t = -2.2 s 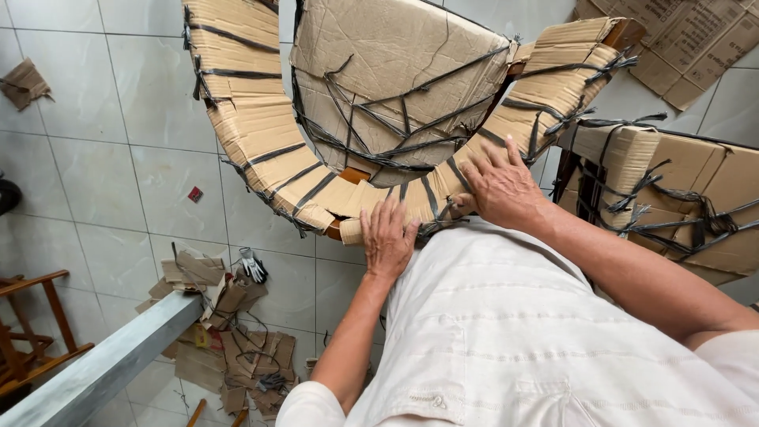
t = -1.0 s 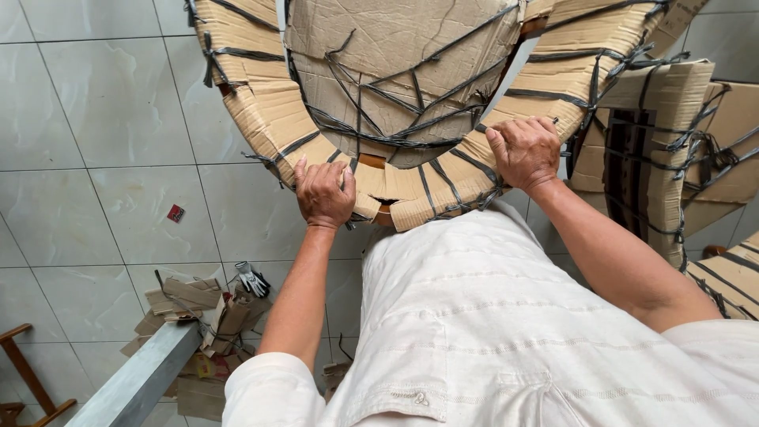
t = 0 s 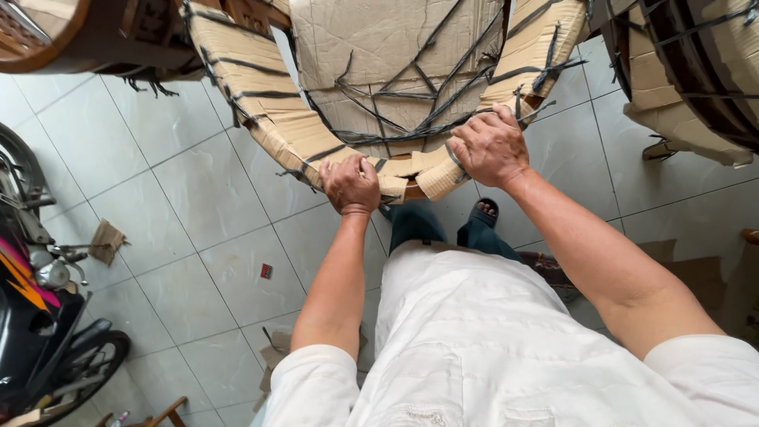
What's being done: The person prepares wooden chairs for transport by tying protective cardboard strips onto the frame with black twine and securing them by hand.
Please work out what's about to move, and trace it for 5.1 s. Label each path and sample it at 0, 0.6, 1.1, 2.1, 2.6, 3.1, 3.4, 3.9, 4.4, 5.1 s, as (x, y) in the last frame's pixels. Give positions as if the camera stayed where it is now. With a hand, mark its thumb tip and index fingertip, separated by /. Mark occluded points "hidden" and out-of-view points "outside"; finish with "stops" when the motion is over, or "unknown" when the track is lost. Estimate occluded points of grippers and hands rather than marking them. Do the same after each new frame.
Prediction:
cardboard-wrapped wooden armchair: (394, 95) (398, 101) (401, 90) (439, 87) stops
left hand: (365, 161)/(365, 160) (369, 168)/(371, 163) (372, 171)/(370, 165) (349, 221)/(335, 195) unknown
right hand: (446, 140)/(455, 132) (451, 131)/(459, 131) (451, 129)/(458, 131) (478, 254)/(479, 257) (439, 236)/(444, 243) (383, 237)/(388, 244) (293, 181)/(298, 187) (147, 104)/(159, 110) (123, 97)/(140, 107) (53, 72)/(63, 73)

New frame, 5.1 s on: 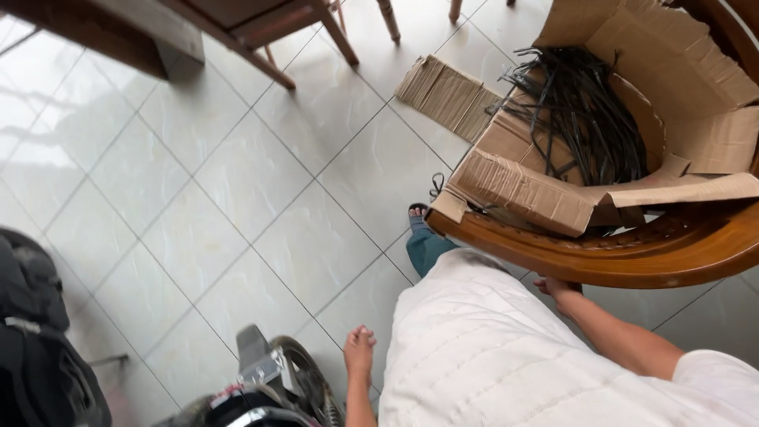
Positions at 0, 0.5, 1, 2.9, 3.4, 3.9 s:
left hand: (362, 327)/(363, 325) (300, 270)/(302, 274) (252, 160)/(254, 167) outside outside outside
right hand: (540, 270)/(539, 268) (499, 263)/(500, 264) (454, 252)/(452, 254) outside unknown

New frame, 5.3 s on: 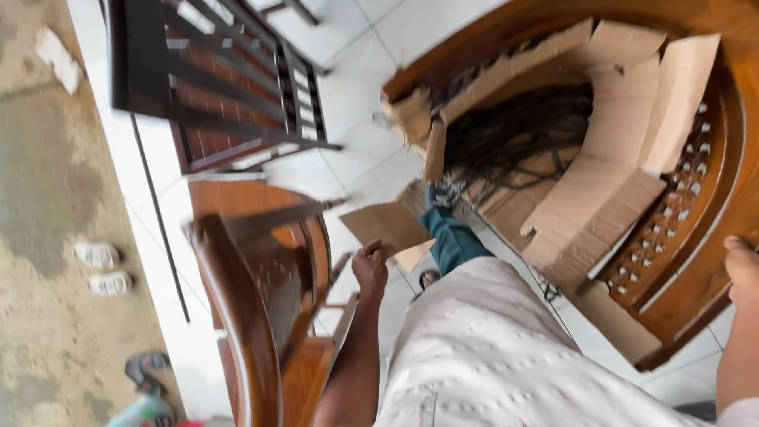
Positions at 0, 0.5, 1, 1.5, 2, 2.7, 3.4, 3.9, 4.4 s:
folded brown cardboard piece: (387, 229) (411, 311) (483, 312) (613, 292) outside outside outside outside outside
left hand: (377, 253)/(380, 240) (411, 343)/(405, 332) (484, 346)/(479, 364) (602, 373)/(591, 355) outside outside outside outside outside
right hand: (734, 239)/(737, 238) (725, 246)/outside outside (750, 252)/outside outside outside outside outside outside

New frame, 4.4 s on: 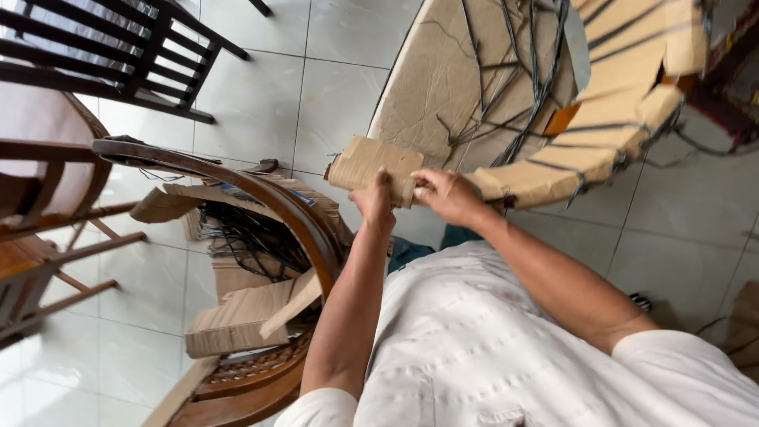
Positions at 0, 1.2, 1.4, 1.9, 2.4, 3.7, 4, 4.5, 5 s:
folded brown cardboard piece: (377, 170) (375, 157) (374, 160) (370, 169) (373, 166) (339, 107) (375, 165) stops
length of black twine: hidden (487, 123) (476, 121) (398, 151) (431, 145) (466, 162) (526, 125) (518, 148) (494, 142)
left hand: (385, 164)/(361, 186) (381, 158)/(359, 177) (380, 161)/(359, 181) (376, 170)/(351, 192) (361, 158)/(346, 178) (303, 152)/(298, 142) (336, 149)/(329, 140) (345, 152)/(322, 134) (374, 180)/(339, 187)
right hand: (420, 195)/(412, 180) (484, 139)/(486, 136) (467, 138)/(467, 136) (400, 155)/(404, 161) (437, 155)/(435, 152) (460, 178)/(452, 177) (522, 136)/(513, 136) (512, 159)/(506, 156) (502, 149)/(494, 157)

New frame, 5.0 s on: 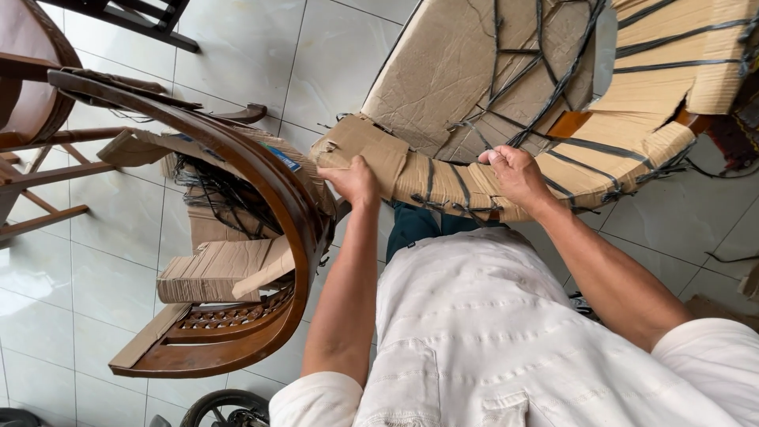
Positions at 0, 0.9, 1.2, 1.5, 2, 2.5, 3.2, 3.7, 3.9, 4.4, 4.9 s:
length of black twine: (486, 145) (393, 140) (376, 126) (381, 130) (396, 130) (380, 138) (363, 156) (358, 156) (364, 160) (364, 161) (357, 165)
left hand: (357, 161)/(319, 163) (335, 163)/(333, 167) (336, 162)/(354, 165) (363, 175)/(379, 175) (354, 199)/(370, 194) (348, 210)/(361, 220) (358, 161)/(362, 153) (370, 165)/(377, 173) (371, 156)/(377, 178) (362, 160)/(370, 169) (350, 165)/(358, 165)
right hand: (492, 154)/(483, 161) (400, 134)/(401, 131) (397, 142)/(387, 147) (394, 141)/(381, 151) (393, 122)/(406, 128) (414, 121)/(419, 136) (375, 168)/(382, 173) (353, 169)/(355, 166) (357, 158)/(357, 160) (371, 153)/(376, 158) (367, 155)/(367, 159)

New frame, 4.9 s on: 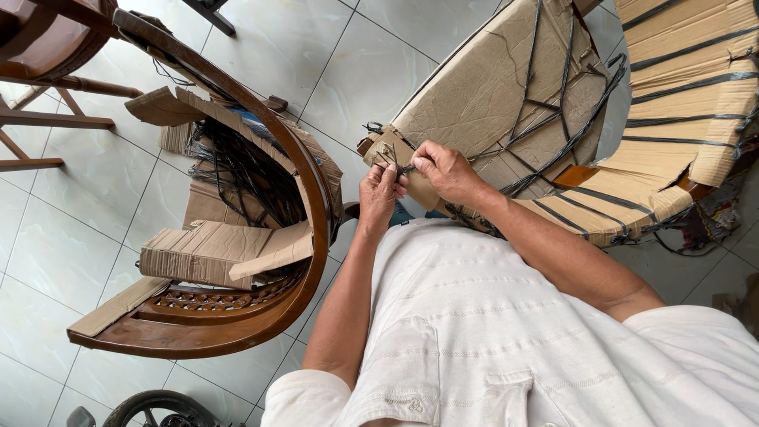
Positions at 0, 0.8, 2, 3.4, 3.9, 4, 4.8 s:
length of black twine: (401, 167) (402, 167) (421, 159) (435, 158) (432, 145) (432, 141) (429, 135)
left hand: (393, 167)/(400, 168) (401, 168)/(405, 160) (424, 147)/(415, 159) (432, 163)/(425, 164) (437, 151)/(433, 160) (437, 149)/(432, 158) (428, 137)/(428, 146)
right hand: (417, 159)/(414, 163) (411, 164)/(406, 163) (447, 166)/(444, 166) (462, 118)/(446, 134) (461, 130)/(456, 129) (447, 153)/(441, 141) (436, 123)/(432, 143)

